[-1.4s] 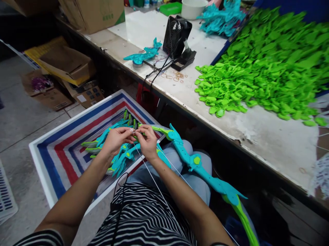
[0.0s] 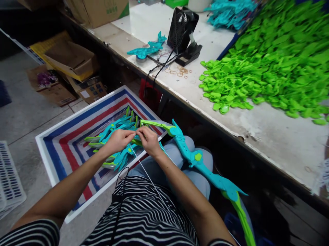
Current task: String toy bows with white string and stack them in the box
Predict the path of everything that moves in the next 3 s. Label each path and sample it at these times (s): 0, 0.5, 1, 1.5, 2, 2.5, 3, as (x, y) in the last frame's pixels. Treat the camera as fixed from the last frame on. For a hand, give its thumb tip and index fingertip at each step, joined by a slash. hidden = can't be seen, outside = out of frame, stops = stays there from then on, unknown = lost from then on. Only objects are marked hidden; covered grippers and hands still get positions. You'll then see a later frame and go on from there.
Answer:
teal and green toy bow: (172, 171) (176, 177) (185, 195) (187, 170) (168, 161) (114, 145) hidden
teal and green toy bow: (198, 158) (198, 158) (196, 161) (194, 161) (172, 153) (115, 139) hidden
left hand: (136, 135)/(135, 141) (127, 135)/(128, 135) (171, 181)/(176, 182) (178, 162)/(184, 148) (157, 151)/(162, 146) (110, 147)/(106, 144) unknown
right hand: (137, 132)/(135, 135) (147, 134)/(145, 135) (191, 165)/(194, 154) (202, 164)/(197, 161) (216, 137)/(214, 135) (170, 99)/(172, 89) (167, 102)/(173, 86)

